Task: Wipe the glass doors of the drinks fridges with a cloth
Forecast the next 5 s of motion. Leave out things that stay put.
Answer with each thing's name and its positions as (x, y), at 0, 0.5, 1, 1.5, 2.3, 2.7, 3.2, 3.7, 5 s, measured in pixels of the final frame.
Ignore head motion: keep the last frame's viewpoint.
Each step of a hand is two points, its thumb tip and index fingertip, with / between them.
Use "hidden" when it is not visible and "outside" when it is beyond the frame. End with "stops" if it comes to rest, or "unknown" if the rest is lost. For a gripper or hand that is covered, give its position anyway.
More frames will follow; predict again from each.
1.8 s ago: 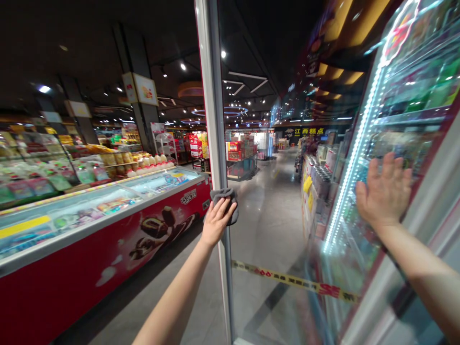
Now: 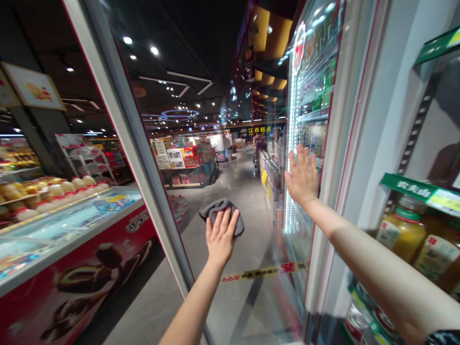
gray and yellow cleaning cloth: (222, 217) (226, 206) (250, 222) (269, 217) (295, 220) (316, 221) (309, 218) (262, 246) (205, 259)
glass fridge door: (230, 172) (230, 167) (232, 167) (233, 167) (235, 168) (233, 168) (233, 169) (238, 170) (242, 177)
left hand: (232, 227)/(238, 210) (237, 217)/(241, 199) (258, 230)/(267, 216) (272, 229)/(279, 215) (290, 234)/(304, 223) (312, 231)/(329, 222) (308, 228)/(324, 218) (268, 252)/(281, 245) (208, 262)/(220, 255)
right hand: (285, 173)/(289, 151) (286, 172)/(289, 150) (285, 172)/(291, 149) (284, 171)/(289, 149) (291, 171)/(290, 149) (311, 177)/(291, 156) (312, 177)/(292, 157) (311, 178)/(292, 159) (253, 253)/(231, 241)

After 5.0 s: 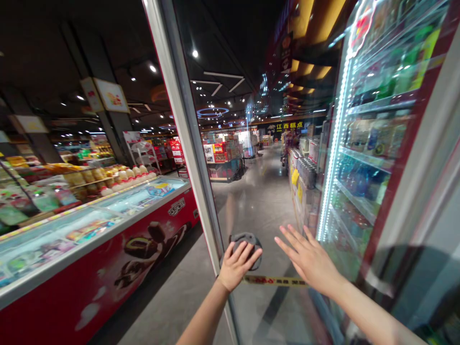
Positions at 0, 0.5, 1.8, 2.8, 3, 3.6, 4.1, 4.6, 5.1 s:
gray and yellow cleaning cloth: (245, 250) (225, 254) (239, 254) (269, 269) (291, 275) (299, 258) (348, 261) (375, 253) (392, 249)
glass fridge door: (287, 172) (287, 173) (285, 196) (289, 266) (291, 267) (279, 270) (286, 271) (303, 274) (303, 280)
left hand: (248, 253)/(260, 249) (226, 270)/(237, 260) (218, 283)/(218, 262) (245, 274)/(243, 265) (245, 273)/(245, 264) (243, 273)/(248, 273) (255, 280)/(259, 275) (255, 287)/(263, 286) (257, 291)/(265, 296)
right hand: (298, 254)/(275, 238) (292, 259)/(276, 234) (226, 264)/(222, 257) (263, 274)/(253, 273) (277, 275)/(275, 269) (288, 262)/(286, 252) (331, 259)/(340, 248) (366, 258)/(364, 238) (384, 250)/(378, 228)

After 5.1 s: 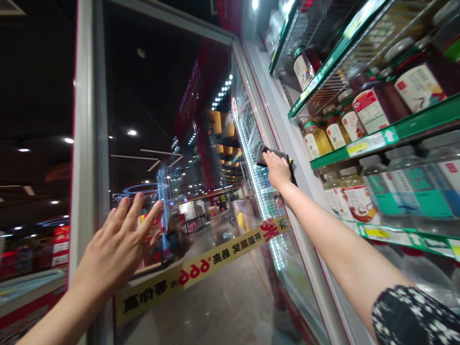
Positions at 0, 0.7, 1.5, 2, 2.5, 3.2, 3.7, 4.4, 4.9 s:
gray and yellow cleaning cloth: (275, 162) (276, 191) (263, 185) (231, 191) (207, 196) (198, 193) (163, 222) (149, 241) (150, 240)
glass fridge door: (208, 180) (205, 180) (197, 186) (195, 189) (194, 184) (190, 186) (193, 187) (203, 181) (204, 183)
left hand: (157, 233)/(162, 205) (157, 234)/(162, 204) (155, 234)/(158, 205) (155, 238)/(160, 209) (154, 240)/(159, 211) (104, 252)/(95, 215) (99, 280)/(83, 244) (99, 289)/(83, 253) (100, 295)/(83, 257)
right hand: (271, 163)/(261, 153) (274, 199)/(265, 183) (250, 187)/(249, 172) (222, 202)/(218, 189) (197, 209)/(188, 192) (185, 212)/(171, 197) (151, 251)/(128, 239) (116, 266)/(104, 245) (119, 267)/(110, 242)

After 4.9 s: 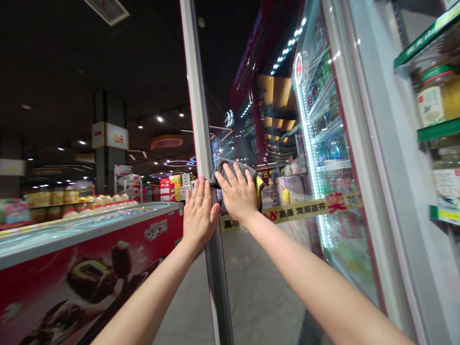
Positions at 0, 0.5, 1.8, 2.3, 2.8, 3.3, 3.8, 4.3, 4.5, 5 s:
gray and yellow cleaning cloth: (237, 181) (254, 187) (320, 172) (348, 182) (358, 186) (363, 194) (373, 208) (378, 171) (384, 198) (362, 193)
left hand: (217, 204)/(209, 181) (233, 197)/(222, 173) (237, 203)/(232, 178) (243, 209)/(249, 187) (247, 217)/(264, 201) (256, 217)/(263, 199) (255, 218)/(266, 197) stops
right hand: (222, 193)/(216, 177) (238, 197)/(233, 180) (304, 174)/(305, 159) (330, 175)/(336, 160) (341, 179)/(347, 164) (353, 181)/(355, 167) (359, 196)/(356, 181) (361, 177)/(360, 159) (369, 197)/(364, 181) (345, 188)/(345, 172)

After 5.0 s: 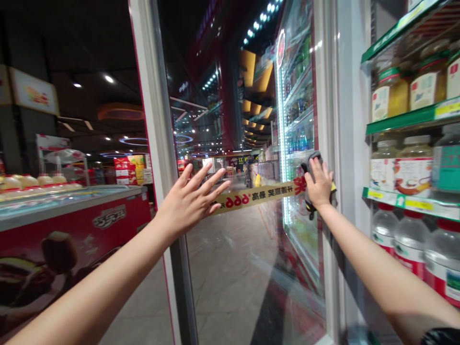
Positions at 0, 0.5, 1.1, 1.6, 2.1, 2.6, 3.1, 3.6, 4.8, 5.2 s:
gray and yellow cleaning cloth: (318, 178) (305, 170) (261, 175) (245, 183) (220, 192) (208, 172) (187, 143) (217, 157) (263, 182) (259, 184)
left hand: (219, 205)/(232, 183) (217, 206)/(231, 183) (213, 201)/(222, 176) (196, 190)/(199, 165) (186, 191)/(167, 166) (185, 195)/(164, 170) (186, 200)/(161, 177) (188, 202)/(169, 177) (208, 210)/(200, 184) (206, 212)/(202, 187)
right hand: (305, 174)/(307, 159) (292, 164)/(296, 150) (252, 185)/(243, 170) (235, 194)/(223, 181) (205, 205)/(189, 197) (197, 178)/(183, 172) (176, 154)/(153, 142) (200, 171)/(188, 155) (250, 193)/(242, 178) (248, 195)/(237, 182)

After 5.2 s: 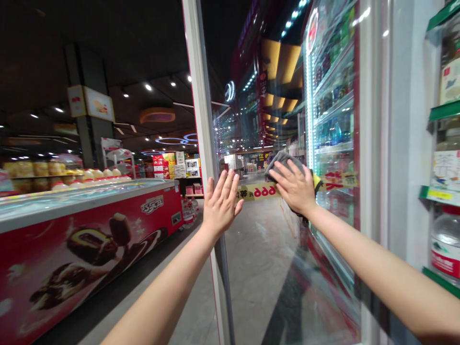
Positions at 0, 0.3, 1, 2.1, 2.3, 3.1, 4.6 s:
gray and yellow cleaning cloth: (292, 175) (305, 184) (346, 177) (362, 211) (339, 198) (313, 191) (268, 213)
glass fridge door: (285, 115) (287, 117) (289, 119) (294, 117) (293, 117) (289, 119) (286, 121)
left hand: (242, 198)/(240, 175) (255, 211)/(264, 189) (256, 211)/(267, 189) (262, 212)/(271, 188) (262, 212)/(270, 188) (259, 214)/(265, 188) (228, 227)/(228, 204)
right hand: (279, 186)/(270, 172) (294, 187)/(286, 172) (332, 172)/(339, 154) (353, 201)/(355, 185) (330, 197)/(328, 180) (300, 197)/(300, 180) (255, 222)/(239, 214)

